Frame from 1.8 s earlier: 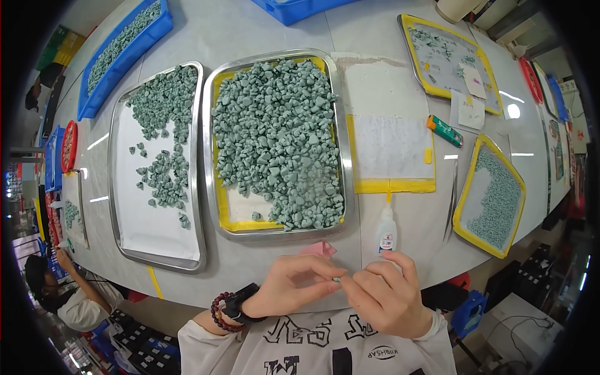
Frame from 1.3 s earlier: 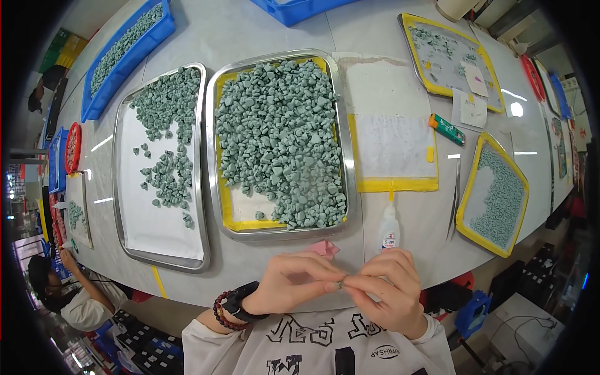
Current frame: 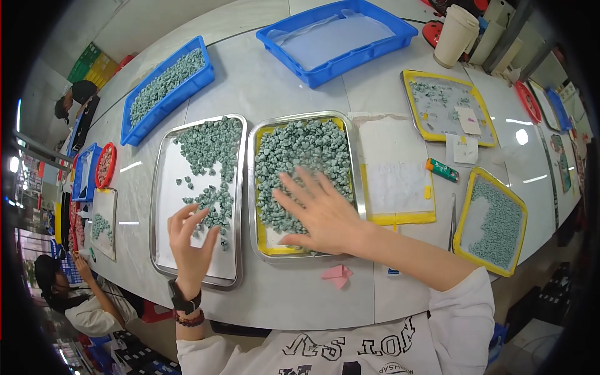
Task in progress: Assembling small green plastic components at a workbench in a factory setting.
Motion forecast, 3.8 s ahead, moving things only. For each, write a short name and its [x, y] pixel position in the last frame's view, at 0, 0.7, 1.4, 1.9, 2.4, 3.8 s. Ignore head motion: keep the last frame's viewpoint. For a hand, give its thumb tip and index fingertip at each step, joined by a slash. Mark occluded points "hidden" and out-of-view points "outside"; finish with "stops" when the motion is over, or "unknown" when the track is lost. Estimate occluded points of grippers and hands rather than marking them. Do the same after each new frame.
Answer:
white glue bottle with yellow nozzle: [393, 272] [393, 272] [395, 265] [399, 264] [400, 264] [395, 292]
left hand: [212, 227]/[207, 211] [331, 202]/[321, 156] [340, 250]/[328, 193] [251, 183]/[252, 162] [241, 182]/[243, 174] [345, 281]/[351, 268]
right hand: [282, 238]/[278, 189] [386, 288]/[392, 246] [382, 279]/[394, 254] [387, 277]/[401, 253] [387, 278]/[402, 254] [390, 302]/[371, 281]

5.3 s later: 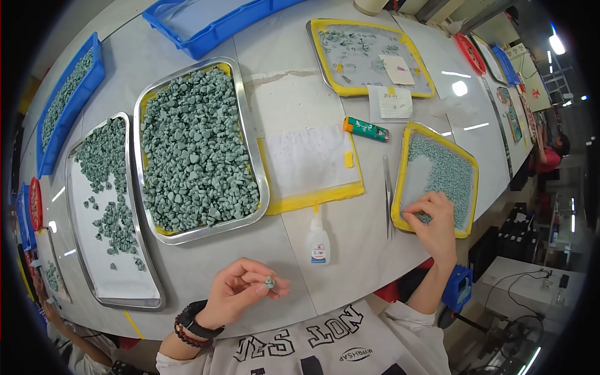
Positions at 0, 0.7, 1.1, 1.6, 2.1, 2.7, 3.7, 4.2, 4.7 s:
small green plastic component: [270, 282] [271, 280] [279, 287] [282, 289] [278, 286] [279, 289] [277, 286] [275, 290] [279, 296]
left hand: [265, 286]/[267, 274] [265, 284]/[269, 275] [272, 292]/[278, 279] [276, 296]/[284, 282] [273, 291]/[280, 281] [272, 291]/[277, 280] [270, 292]/[277, 279] [270, 295]/[276, 283] [271, 302]/[279, 290]
right hand: [411, 215]/[414, 212] [409, 213]/[412, 210] [332, 297]/[330, 295] [298, 289]/[291, 286] [298, 292]/[287, 288] [292, 291]/[289, 288] unknown

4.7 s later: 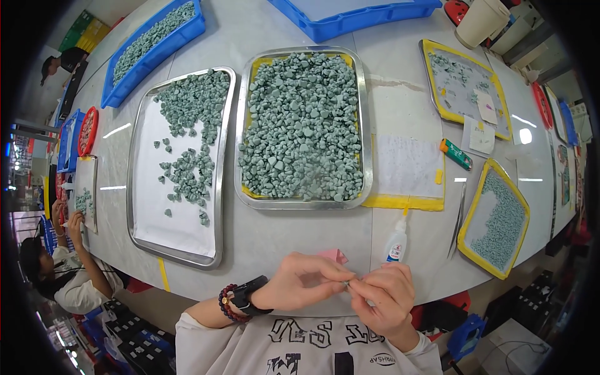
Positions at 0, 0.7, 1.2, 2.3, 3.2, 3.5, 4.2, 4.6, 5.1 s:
white glue bottle with yellow nozzle: [397, 244] [397, 244] [397, 244] [396, 300] [391, 298] [394, 300] [381, 240] stops
small green plastic component: hidden hidden hidden [340, 262] [341, 262] [341, 262] [328, 261] [334, 260] [342, 275]
left hand: [335, 286]/[349, 276] [234, 158]/[243, 140] [242, 146]/[247, 136] [332, 265]/[344, 250] [331, 265]/[342, 252] [332, 266]/[344, 252] [322, 264]/[330, 254] [329, 263]/[335, 254] [334, 274]/[343, 267]
right hand: [355, 288]/[355, 283] outside [380, 273]/[395, 241] [391, 313]/[365, 279] [379, 310]/[362, 277] [383, 311]/[366, 278] [404, 240]/[401, 230] [483, 204]/[486, 198] [406, 276]/[412, 272]

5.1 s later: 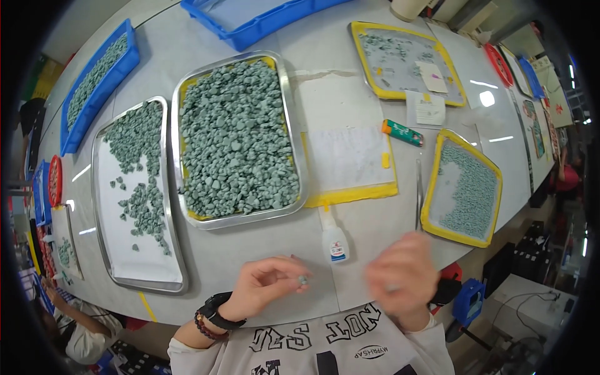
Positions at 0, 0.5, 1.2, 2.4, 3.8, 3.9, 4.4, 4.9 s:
small green plastic component: [303, 280] [310, 292] [311, 283] [311, 286] [282, 278] [268, 278] hidden hidden
left hand: [295, 281]/[303, 273] [305, 293]/[314, 289] [303, 286]/[306, 284] [299, 292]/[306, 282] [281, 278]/[280, 271] [264, 281]/[265, 269] [135, 228]/[135, 220] [153, 235]/[142, 211]
right hand: [369, 272]/[371, 268] [319, 292]/[314, 288] [320, 288]/[320, 284] [318, 289]/[319, 284] [415, 196]/[441, 158] [421, 195]/[449, 160] outside [452, 267]/[463, 233]

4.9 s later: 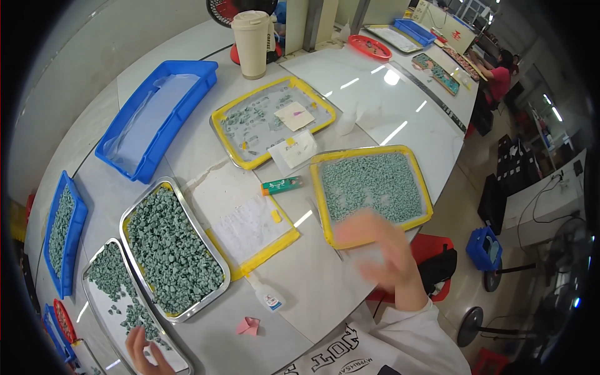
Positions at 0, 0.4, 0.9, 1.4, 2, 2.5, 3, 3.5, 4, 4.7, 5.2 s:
white glue bottle with yellow nozzle: [267, 296] [267, 296] [267, 296] [267, 296] [287, 304] [309, 311] [285, 334] [280, 333] [282, 333] [287, 330] [272, 288]
small green plastic component: hidden hidden hidden hidden hidden [241, 326] [247, 324] [256, 322] [256, 323] [257, 323] [251, 323]
left hand: [151, 338]/[136, 323] [192, 320]/[172, 290] [172, 315]/[166, 292] [171, 300]/[171, 290] [167, 320]/[163, 309] [237, 330]/[240, 322] [245, 328]/[248, 315] [255, 329]/[253, 314] [255, 329]/[253, 316] stops
right hand: [353, 275]/[345, 244] [351, 256]/[351, 240] [422, 178]/[424, 175] [421, 179]/[429, 163] [277, 316]/[253, 293] [292, 337]/[283, 301] [294, 356]/[265, 323] [283, 348]/[262, 324] [275, 341]/[264, 325] [278, 339]/[266, 322] [310, 263]/[305, 256]

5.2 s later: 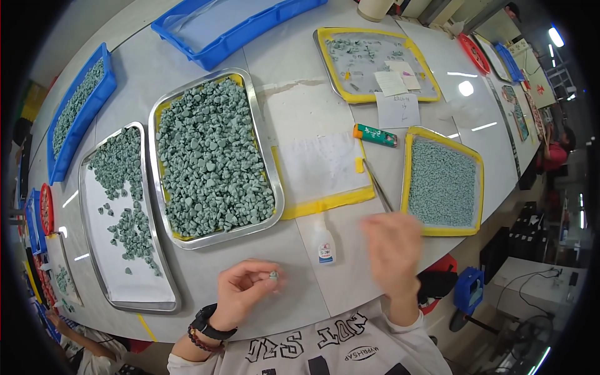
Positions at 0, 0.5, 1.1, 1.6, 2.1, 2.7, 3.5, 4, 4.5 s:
small green plastic component: [274, 275] [281, 277] [284, 278] [292, 286] [298, 292] stops
left hand: [273, 284]/[276, 269] [277, 283]/[280, 270] [280, 286]/[284, 272] [289, 294]/[296, 279] [288, 297]/[301, 284] [290, 297]/[295, 281] [289, 295]/[292, 284] [289, 296]/[292, 281] [287, 296]/[300, 282]
right hand: [373, 232]/[373, 222] [422, 205]/[425, 205] [429, 207]/[432, 207] [315, 292]/[313, 288] [311, 292]/[305, 292] [310, 288]/[312, 286] [308, 291]/[309, 290] [310, 291]/[306, 288] [312, 291]/[303, 288]

